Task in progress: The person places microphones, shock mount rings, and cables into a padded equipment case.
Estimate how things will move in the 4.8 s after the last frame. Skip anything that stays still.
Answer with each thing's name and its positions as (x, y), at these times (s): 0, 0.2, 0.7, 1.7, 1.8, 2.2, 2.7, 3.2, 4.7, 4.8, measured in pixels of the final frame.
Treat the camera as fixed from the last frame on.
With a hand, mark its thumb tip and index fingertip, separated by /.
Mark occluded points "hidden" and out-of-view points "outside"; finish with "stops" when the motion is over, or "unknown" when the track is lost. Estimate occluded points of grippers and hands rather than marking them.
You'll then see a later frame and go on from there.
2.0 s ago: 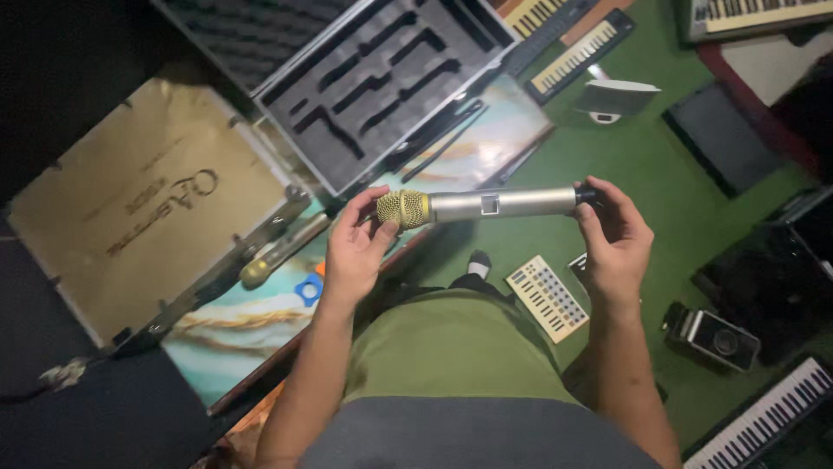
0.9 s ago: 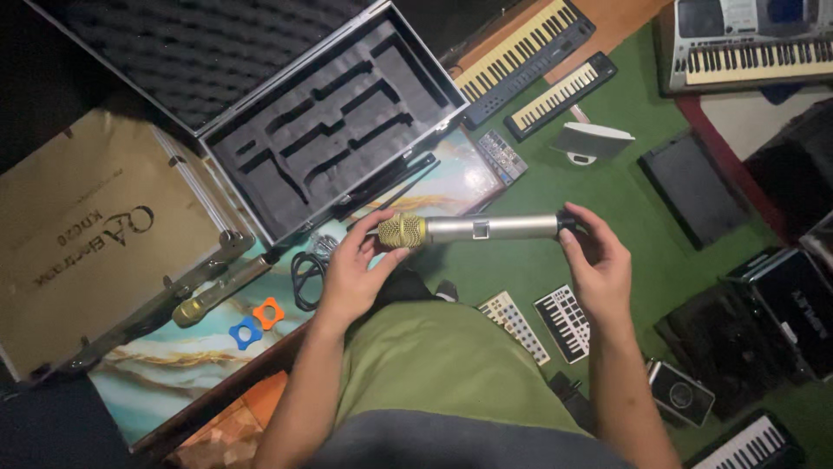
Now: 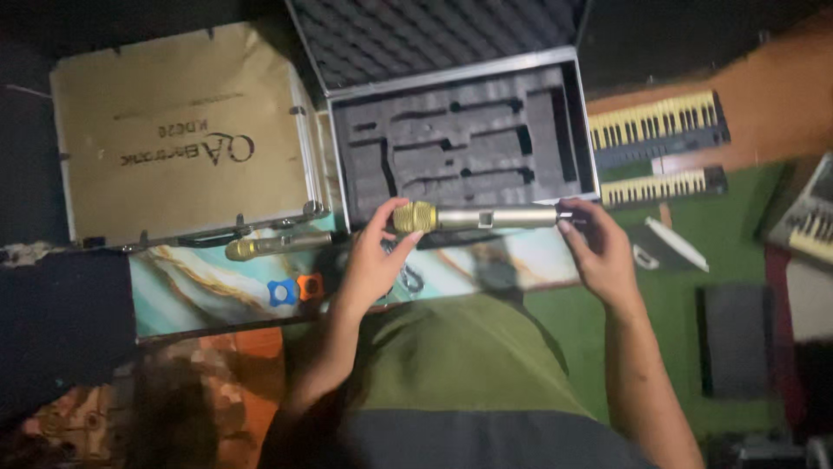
silver wireless microphone with gold grille: (483, 218) (478, 207) (472, 196) (465, 189) (465, 187) (467, 188) (467, 183) (468, 181) (474, 188) (474, 188)
left hand: (418, 235)/(404, 198) (417, 232)/(401, 200) (421, 216)/(409, 187) (421, 203)/(417, 186) (417, 204)/(415, 187) (422, 205)/(417, 185) (453, 193)/(455, 186) (417, 197)/(415, 183) (419, 269)/(411, 254) (419, 261)/(413, 250)
right hand: (560, 224)/(564, 202) (551, 210)/(549, 186) (534, 197)/(529, 177) (528, 191)/(522, 170) (526, 189)/(521, 171) (528, 193)/(520, 169) (483, 194)/(477, 181) (511, 183)/(510, 171) (574, 240)/(574, 220) (563, 240)/(561, 224)

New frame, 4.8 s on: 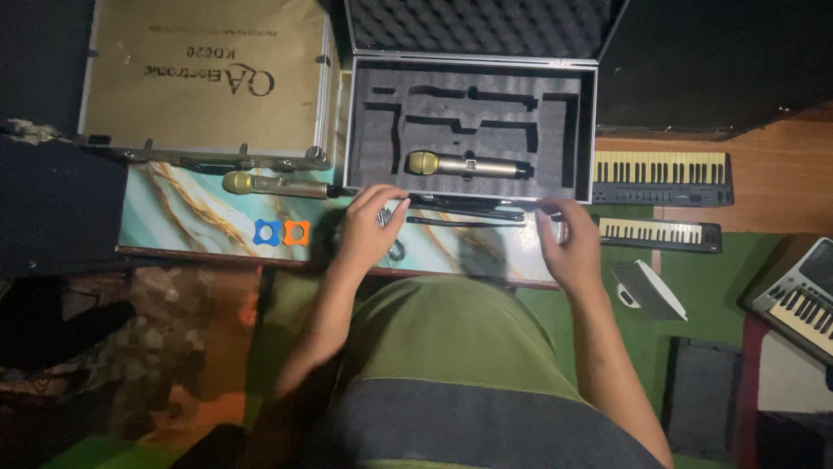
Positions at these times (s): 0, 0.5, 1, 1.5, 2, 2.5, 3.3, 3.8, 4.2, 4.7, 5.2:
thin black antenna rod: (466, 223) (466, 223) (467, 222) (472, 220) (487, 188) (476, 172) (471, 139) stops
left hand: (403, 206)/(400, 195) (425, 237)/(429, 220) (443, 227)/(445, 220) (443, 221)/(442, 211) (422, 189)/(420, 173) (402, 175)/(406, 158) (431, 138)/(431, 129) (427, 146)/(424, 146) (424, 143)/(422, 143) (438, 138)/(429, 108) (444, 197)/(438, 149)
right hand: (540, 218)/(541, 203) (503, 251)/(502, 228) (493, 238)/(493, 222) (506, 234)/(511, 225) (558, 206)/(555, 195) (563, 198)/(554, 173) (527, 156)/(525, 131) (525, 156)/(520, 144) (526, 151)/(525, 145) (537, 146)/(542, 125) (546, 196)/(553, 164)

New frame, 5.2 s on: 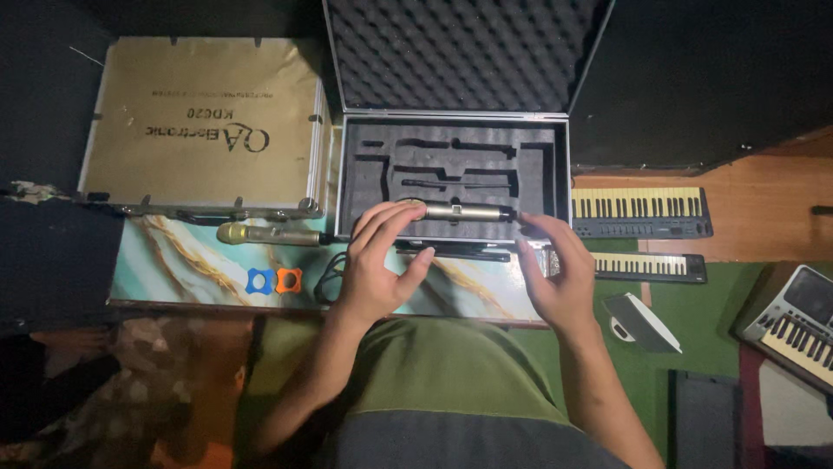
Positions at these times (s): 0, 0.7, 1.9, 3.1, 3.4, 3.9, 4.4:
thin black antenna rod: (458, 255) (458, 255) (457, 259) (475, 233) (475, 228) (474, 197) (469, 180)
left hand: (428, 250)/(420, 208) (411, 267)/(409, 261) (411, 264)/(406, 255) (391, 235)/(388, 226) (392, 229)/(391, 222) (403, 199)/(402, 192) (420, 180)/(419, 176)
right hand: (520, 243)/(524, 215) (513, 273)/(517, 260) (502, 271)/(509, 262) (561, 248)/(570, 233) (558, 241)/(567, 225) (550, 213)/(549, 195) (530, 191)/(523, 168)

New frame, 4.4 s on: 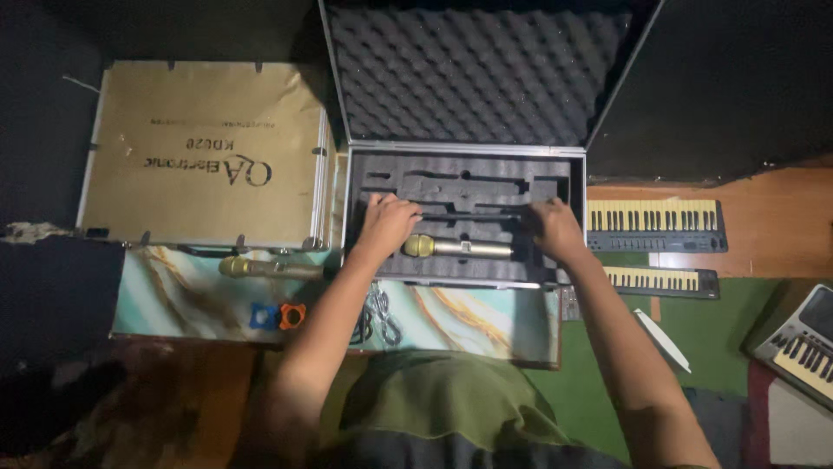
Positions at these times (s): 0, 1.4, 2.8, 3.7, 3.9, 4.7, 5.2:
thin black antenna rod: hidden hidden (472, 326) (462, 288) (463, 293) (476, 302) (474, 276)
left hand: (419, 218)/(418, 214) (421, 214)/(414, 209) (415, 332)/(411, 315) (412, 290)/(406, 280) (413, 296)/(408, 286) (400, 303)/(400, 287) (403, 271)/(402, 257)
right hand: (534, 229)/(528, 205) (524, 233)/(517, 212) (536, 340)/(543, 318) (518, 293)/(524, 290) (521, 295)/(523, 295) (566, 310)/(570, 303) (554, 292)/(549, 278)

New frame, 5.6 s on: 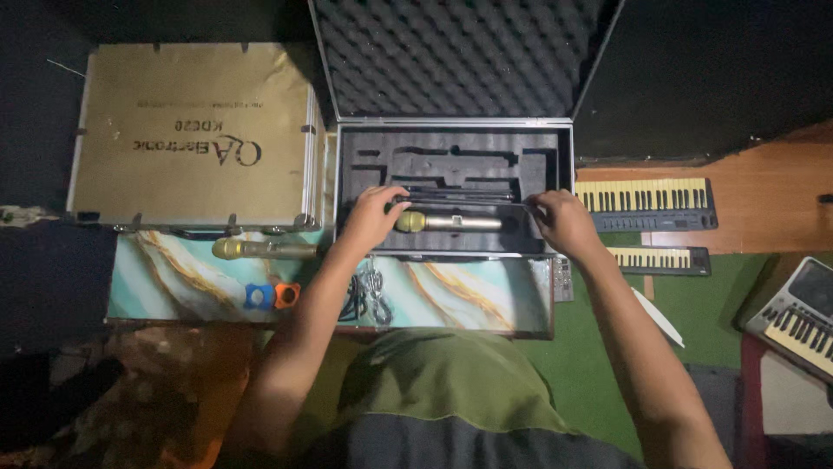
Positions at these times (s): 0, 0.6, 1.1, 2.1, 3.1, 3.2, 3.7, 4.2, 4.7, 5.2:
thin black antenna rod: (466, 202) (461, 188) (461, 190) (459, 191) (453, 183) stops
left hand: (406, 204)/(405, 193) (408, 192)/(407, 184) (409, 193)/(407, 183) (408, 193)/(404, 185) (419, 298)/(407, 245) (416, 302)/(402, 251) (421, 328)/(398, 277) (382, 353)/(353, 314) (215, 420)/(178, 393) (144, 413)/(116, 384)
right hand: (536, 214)/(530, 202) (526, 195)/(517, 188) (524, 193)/(516, 190) (522, 204)/(514, 185) (503, 283)/(512, 236) (503, 284)/(511, 238) (517, 296)/(520, 249) (480, 301)/(476, 259) (339, 337)/(326, 300) (263, 357)/(252, 325)

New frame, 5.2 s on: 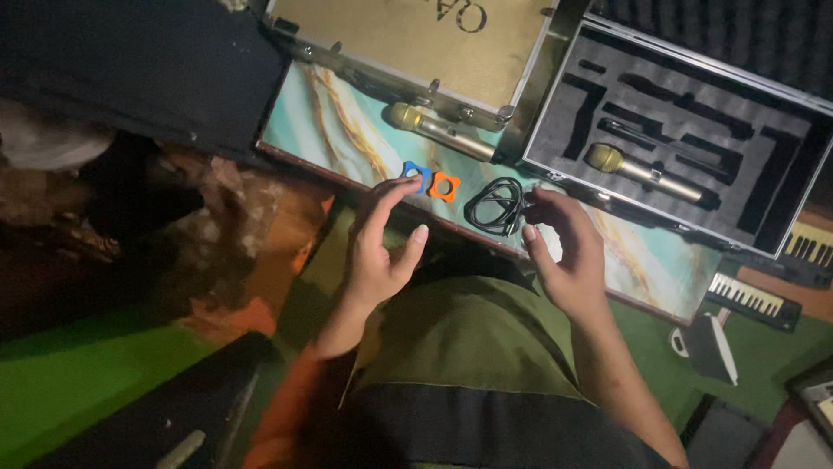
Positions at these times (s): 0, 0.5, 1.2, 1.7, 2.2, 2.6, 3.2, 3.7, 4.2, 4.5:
orange shock mount ring: (444, 186) (444, 186) (444, 186) (444, 186) (441, 190) (441, 190) (454, 173) (451, 177) (519, 222) (580, 269)
left hand: (422, 225)/(414, 183) (444, 188)/(439, 147) (410, 147)/(411, 107) (387, 144)/(390, 122) (430, 184)/(424, 183) (436, 186)/(428, 183) (431, 171)/(432, 163) (426, 168)/(432, 162) (498, 212)/(505, 205) (564, 261)/(569, 251)
right hand: (527, 229)/(536, 193) (541, 204)/(552, 167) (504, 189)/(518, 157) (467, 187)/(485, 163) (446, 198)/(454, 194) (443, 194)/(449, 196) (459, 179)/(460, 179) (456, 187)/(463, 184) (529, 240)/(545, 235) (593, 296)/(608, 287)

